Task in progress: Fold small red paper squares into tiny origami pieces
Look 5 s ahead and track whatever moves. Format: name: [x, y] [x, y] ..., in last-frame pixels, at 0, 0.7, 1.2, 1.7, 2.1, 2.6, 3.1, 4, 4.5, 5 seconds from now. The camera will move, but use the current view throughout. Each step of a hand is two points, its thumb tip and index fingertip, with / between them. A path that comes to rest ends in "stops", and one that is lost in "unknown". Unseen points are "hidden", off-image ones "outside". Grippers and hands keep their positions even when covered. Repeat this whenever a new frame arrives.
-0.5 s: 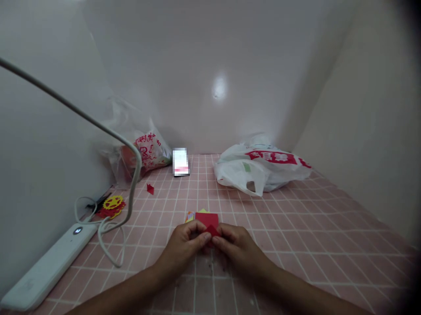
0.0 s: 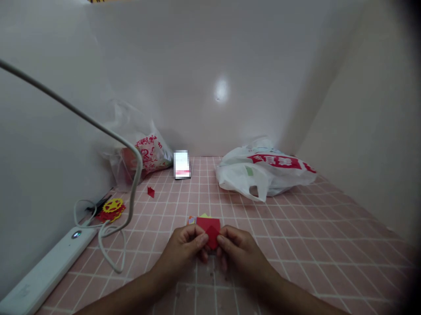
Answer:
small red origami paper: [212, 236] [211, 242] [213, 245] [209, 246] [212, 241] [214, 247] [214, 244] [212, 239] [212, 243] [213, 252]
left hand: [211, 237]/[206, 247] [210, 235]/[205, 247] [212, 239]/[205, 252] [208, 232]/[207, 253] [210, 238]/[208, 247] [212, 242]/[208, 258] [214, 244]/[210, 258] [209, 241]/[207, 244] [213, 242]/[207, 253] [214, 243]/[211, 253]
right hand: [214, 236]/[218, 250] [208, 249]/[211, 257] [208, 250]/[211, 261] [214, 240]/[217, 256] [213, 243]/[217, 251] [214, 244]/[221, 252] [215, 245]/[221, 254] [217, 240]/[217, 244] [214, 245]/[219, 255] [216, 242]/[221, 254]

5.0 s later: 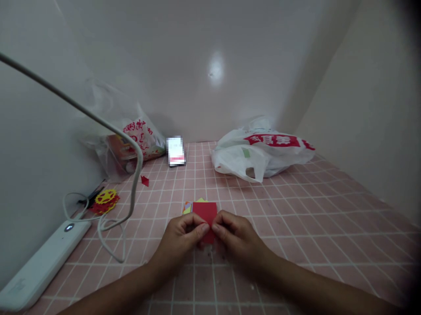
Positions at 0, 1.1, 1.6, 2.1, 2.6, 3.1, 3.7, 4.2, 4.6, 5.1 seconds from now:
small red origami paper: [209, 234] [207, 224] [207, 223] [207, 225] [207, 217] [208, 220] [208, 224] [209, 228] stops
left hand: [210, 225]/[207, 235] [208, 225]/[205, 216] [208, 224]/[204, 218] [205, 219]/[201, 218] [205, 220]/[207, 212] [208, 220]/[208, 216] [209, 225]/[206, 223] [209, 225]/[206, 227] [210, 227]/[208, 228] [208, 227]/[209, 225]
right hand: [212, 224]/[217, 235] [213, 225]/[212, 223] [215, 225]/[212, 223] [211, 231]/[210, 225] [211, 222]/[211, 221] [212, 220]/[213, 223] [211, 225]/[214, 228] [214, 221]/[212, 229] [214, 222]/[212, 231] [215, 224]/[218, 233]

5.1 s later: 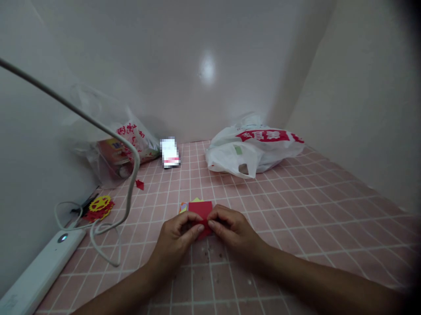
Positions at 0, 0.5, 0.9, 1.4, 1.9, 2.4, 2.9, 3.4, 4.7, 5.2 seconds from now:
left hand: [202, 226]/[204, 224] [202, 226]/[200, 225] [202, 227]/[201, 226] [201, 226]/[199, 230] [202, 227]/[203, 226] [202, 226]/[200, 232] [197, 218]/[200, 227] [202, 226]/[198, 237] [199, 228]/[205, 226] [202, 227]/[204, 226]
right hand: [209, 223]/[212, 232] [209, 224]/[212, 233] [209, 224]/[212, 233] [207, 226]/[211, 235] [207, 226]/[210, 238] [204, 231]/[209, 238] [206, 229]/[214, 237] [207, 228]/[214, 236] [207, 223]/[214, 228] [206, 226]/[210, 230]

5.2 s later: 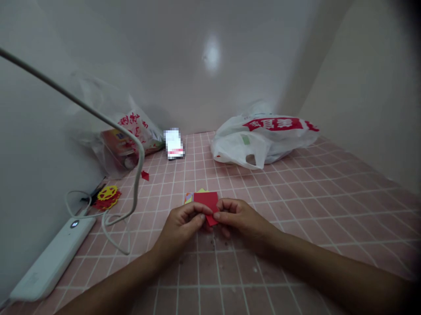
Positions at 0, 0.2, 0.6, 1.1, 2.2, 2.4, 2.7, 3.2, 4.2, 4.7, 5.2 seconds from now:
small red origami paper: [211, 218] [212, 217] [212, 218] [214, 227] [209, 214] [210, 214] [209, 214] [210, 215] [211, 216] stops
left hand: [208, 216]/[210, 215] [210, 215]/[211, 213] [210, 215]/[212, 214] [210, 226]/[219, 221] [209, 216]/[207, 218] [210, 216]/[206, 218] [210, 215]/[206, 219] [209, 215]/[207, 219] [208, 219]/[208, 224] stops
right hand: [212, 216]/[216, 219] [212, 216]/[216, 219] [212, 214]/[218, 219] [215, 223]/[220, 225] [211, 217]/[216, 222] [212, 218]/[217, 223] [211, 216]/[216, 223] [215, 216]/[217, 225] stops

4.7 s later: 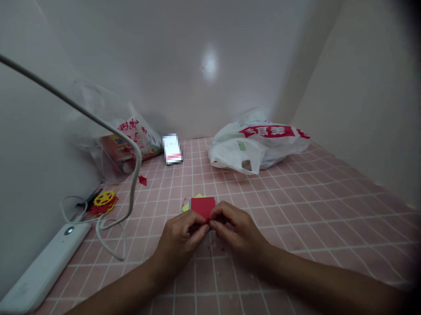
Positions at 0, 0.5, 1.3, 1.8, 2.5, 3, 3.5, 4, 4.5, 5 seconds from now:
small red origami paper: [209, 221] [210, 223] [210, 224] [206, 222] [201, 228] [205, 219] [206, 223] [205, 220] [208, 226] [206, 226]
left hand: [206, 225]/[206, 230] [208, 225]/[207, 230] [207, 223]/[205, 228] [204, 215]/[197, 225] [204, 219]/[199, 231] [206, 219]/[201, 229] [205, 221]/[202, 234] [208, 222]/[202, 228] [207, 220]/[204, 230] [206, 221]/[201, 234]
right hand: [213, 222]/[214, 227] [214, 222]/[216, 228] [213, 219]/[215, 227] [211, 211]/[211, 225] [207, 230]/[213, 240] [208, 219]/[213, 229] [206, 221]/[214, 232] [205, 226]/[215, 231] [208, 220]/[215, 229] [207, 223]/[213, 233]

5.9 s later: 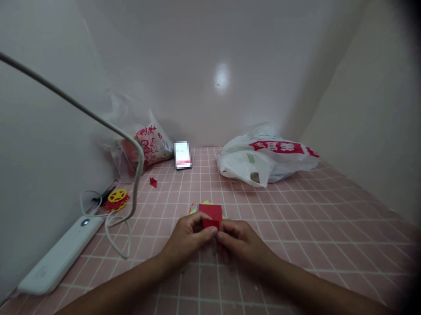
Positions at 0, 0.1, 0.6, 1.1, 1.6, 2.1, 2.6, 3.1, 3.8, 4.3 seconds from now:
left hand: [217, 227]/[209, 233] [217, 225]/[209, 231] [213, 221]/[208, 232] [215, 224]/[209, 228] [216, 227]/[209, 218] [216, 228]/[214, 221] [214, 223]/[218, 217] [211, 217]/[214, 218] [214, 219]/[214, 218] [215, 230]/[215, 224]
right hand: [214, 232]/[222, 247] [213, 232]/[219, 247] [215, 228]/[223, 242] [218, 224]/[220, 224] [218, 228]/[218, 225] [217, 226]/[221, 228] [220, 219]/[224, 223] [218, 224]/[219, 223] [219, 222]/[220, 223] [219, 226]/[222, 227]

